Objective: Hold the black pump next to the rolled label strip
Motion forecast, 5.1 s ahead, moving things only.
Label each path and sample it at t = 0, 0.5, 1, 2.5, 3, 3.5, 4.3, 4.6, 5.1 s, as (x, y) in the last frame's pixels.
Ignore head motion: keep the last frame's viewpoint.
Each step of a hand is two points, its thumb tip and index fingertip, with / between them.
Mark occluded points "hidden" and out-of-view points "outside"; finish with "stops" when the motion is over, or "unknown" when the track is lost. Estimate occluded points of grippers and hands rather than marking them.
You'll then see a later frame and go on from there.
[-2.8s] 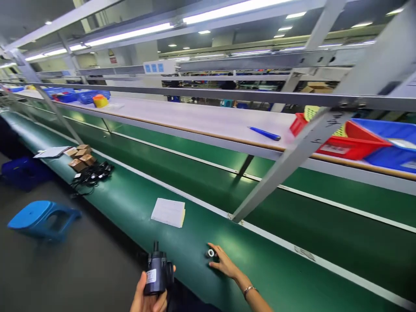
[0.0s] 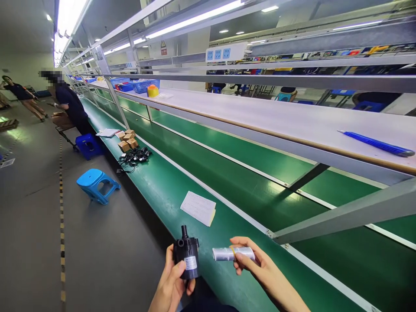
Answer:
black pump: (187, 257) (188, 258) (192, 263) stops
rolled label strip with yellow rubber band: (233, 254) (233, 270) (234, 271) hidden hidden hidden (236, 273) stops
left hand: (182, 256)/(182, 246) (184, 260)/(183, 245) (189, 268)/(188, 249) (192, 273)/(190, 251) (192, 272)/(190, 251) (192, 270)/(189, 250) (191, 271)/(188, 249) stops
right hand: (236, 248)/(229, 244) (234, 262)/(231, 265) (238, 262)/(233, 268) unknown

